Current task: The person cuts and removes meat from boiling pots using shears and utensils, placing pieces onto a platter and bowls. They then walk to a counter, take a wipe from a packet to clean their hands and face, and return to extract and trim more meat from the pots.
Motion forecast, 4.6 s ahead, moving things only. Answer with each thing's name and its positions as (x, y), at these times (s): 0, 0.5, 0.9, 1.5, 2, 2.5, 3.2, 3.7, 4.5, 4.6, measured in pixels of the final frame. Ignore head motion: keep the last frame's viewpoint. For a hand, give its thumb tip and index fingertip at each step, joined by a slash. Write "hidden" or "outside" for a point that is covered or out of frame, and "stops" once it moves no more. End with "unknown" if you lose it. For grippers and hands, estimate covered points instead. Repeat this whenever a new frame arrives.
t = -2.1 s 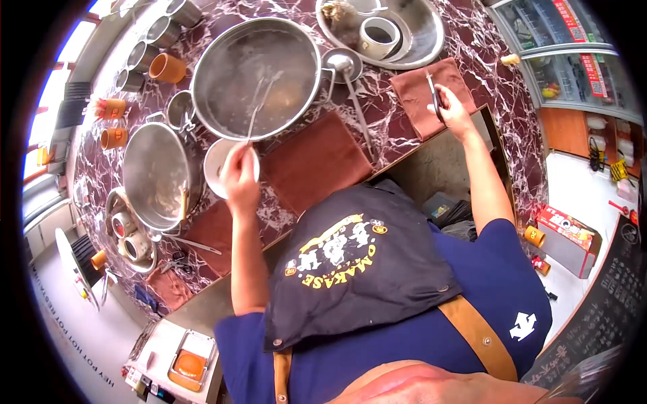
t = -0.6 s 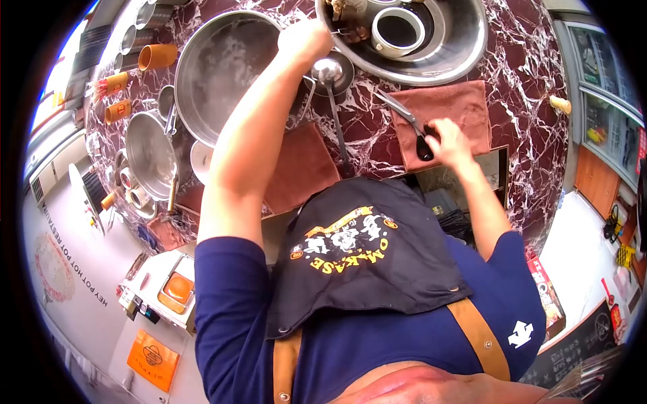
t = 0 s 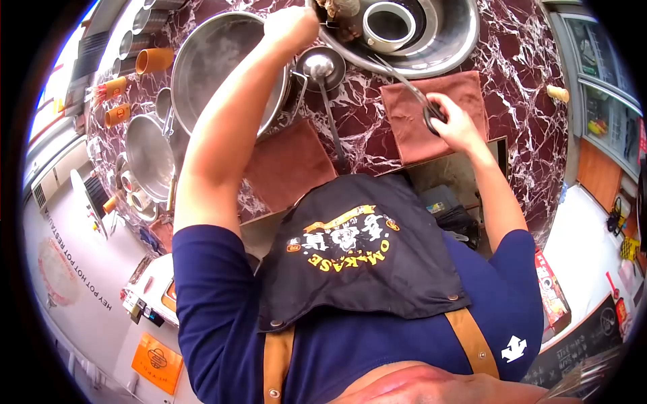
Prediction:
two-pronged metal meat fork: (323, 24) (320, 26) (328, 29) (274, 75) (210, 216) (173, 230) (143, 192) (147, 186) (142, 188) (143, 180)
black-handled kitchen shears: (414, 93) (379, 63) (384, 61) (356, 32) (372, 99) (378, 113) (385, 130) stops
wire skimmer with wooden handle: (172, 184) (172, 184) (172, 184) (172, 184) (172, 184) (161, 186) (158, 189) (155, 182) (147, 184) (146, 186)
left hand: (308, 27)/(305, 28) (300, 25)/(301, 27) (306, 27)/(303, 28) (253, 106)/(255, 97) (222, 232)/(222, 229) (176, 245)/(175, 241) (139, 210)/(138, 202) (142, 203)/(142, 194) (140, 206)/(139, 200) (140, 199)/(140, 192)
right hand: (432, 118)/(430, 100) (394, 77)/(395, 63) (400, 73)/(403, 65) (371, 60)/(377, 45) (380, 130)/(380, 117) (165, 197)/(165, 196) (169, 203)/(168, 192) (170, 204)/(169, 186) (170, 212)/(165, 190) (170, 214)/(165, 193)

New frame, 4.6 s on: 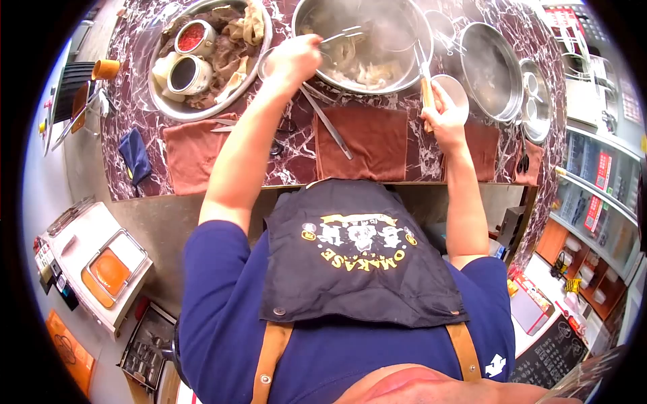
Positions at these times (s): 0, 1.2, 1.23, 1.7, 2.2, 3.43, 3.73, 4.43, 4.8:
two-pronged metal meat fork: (340, 35) (146, 93) (147, 94) (161, 125) (181, 160) stops
wire skimmer with wooden handle: (418, 53) (394, 54) (392, 56) (372, 88) (350, 93) hidden hidden hidden hidden
pink tissue packet: hidden hidden hidden hidden (63, 243) (63, 243) (63, 243) (55, 229) (54, 230)
left hand: (314, 46)/(318, 40) (140, 108)/(138, 108) (137, 108)/(135, 108) (186, 146)/(186, 142) (258, 262)/(258, 260) (120, 261)/(121, 261) (74, 248)/(76, 248) (58, 238)/(59, 235) (57, 240)/(58, 237)
right hand: (425, 109)/(432, 85) (414, 102)/(415, 85) (413, 102)/(413, 86) (406, 125)/(402, 111) (312, 232)/(310, 227) (107, 202)/(110, 200) (84, 199)/(86, 197) (59, 209)/(63, 205) (61, 205)/(64, 205)

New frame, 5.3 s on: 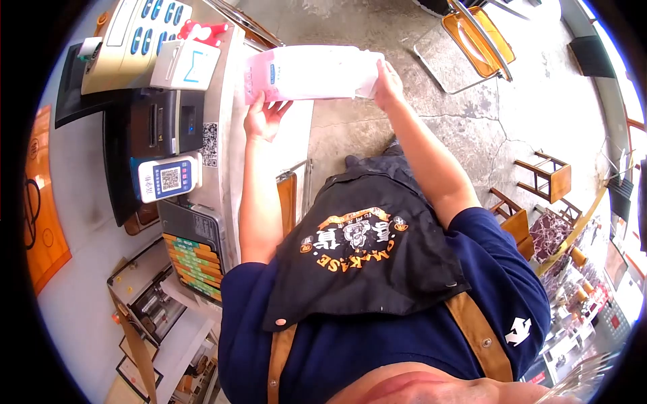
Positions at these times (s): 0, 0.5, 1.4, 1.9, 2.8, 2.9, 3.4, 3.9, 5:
pink tissue packet: (305, 74) (303, 79) (259, 106) stops
white tissue: (370, 75) (404, 89) (488, 207) outside outside outside outside outside (507, 391)
left hand: (260, 92)/(268, 85) (263, 93)/(270, 87) (380, 115)/(382, 111) outside outside outside outside outside (506, 385)/(506, 384)
right hand: (377, 60)/(371, 58) (429, 86)/(423, 88) (501, 212)/(500, 202) outside outside outside outside outside (501, 398)/(505, 397)

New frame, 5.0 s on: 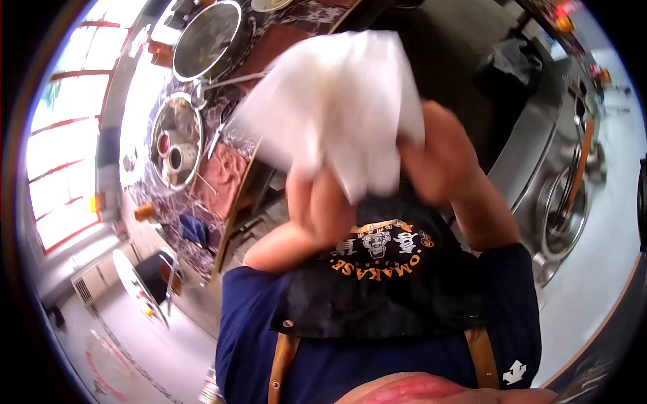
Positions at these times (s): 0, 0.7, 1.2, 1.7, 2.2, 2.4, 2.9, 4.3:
white tissue: (334, 106) outside outside outside hidden hidden outside hidden
left hand: (306, 161)/(322, 138) (235, 28)/(261, 16) (314, 47)/(329, 42) outside unknown
right hand: (391, 148)/(351, 125) outside unknown

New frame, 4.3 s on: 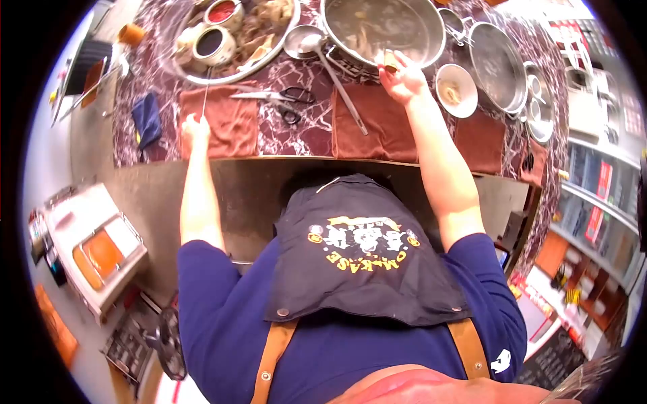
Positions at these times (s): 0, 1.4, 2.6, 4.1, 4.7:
two-pronged metal meat fork: (205, 99) (237, 99) (396, 32) (313, 58) (328, 43)
wire skimmer with wooden handle: (388, 55) (437, 23) (430, 52) (417, 22) (445, 42)
pale flat slice of meat: hidden hidden (406, 32) (359, 35) (359, 35)
left hand: (202, 116)/(193, 114) (237, 126)/(236, 125) (367, 41)/(363, 40) (290, 92)/(291, 89) (301, 75)/(302, 72)
right hand: (398, 53)/(386, 58) (464, 49)/(452, 35) (469, 94)/(459, 76) (442, 54)/(433, 34) (477, 61)/(467, 52)

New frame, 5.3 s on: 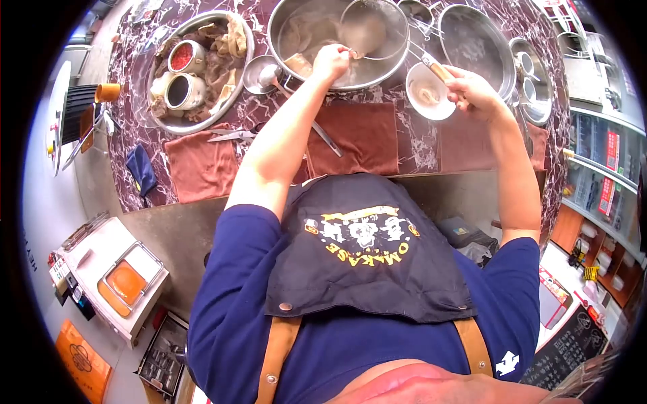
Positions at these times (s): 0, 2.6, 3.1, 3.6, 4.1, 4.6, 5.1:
two-pronged metal meat fork: (354, 56) hidden outside outside (370, 23) hidden hidden
large black-handled kitchen shears: (240, 135) (255, 154) (376, 110) (364, 60) (351, 61) (341, 62) (387, 88)
wire skimmer with wooden handle: (406, 48) (388, 51) stops
large ragged piece of tripe: hidden hidden (271, 3) outside (348, 9) (308, 19) outside
left hand: (351, 52)/(349, 53) (236, 25)/(243, 16) (192, 22)/(204, 14) (283, 21)/(290, 14) (354, 52)/(362, 47) (289, 6)/(302, 4) outside
right hand: (447, 80)/(437, 66) (282, 158)/(281, 142) (387, 144)/(393, 120) (360, 94)/(384, 70) (373, 90)/(392, 71) (346, 77)/(373, 60) (390, 113)/(405, 96)

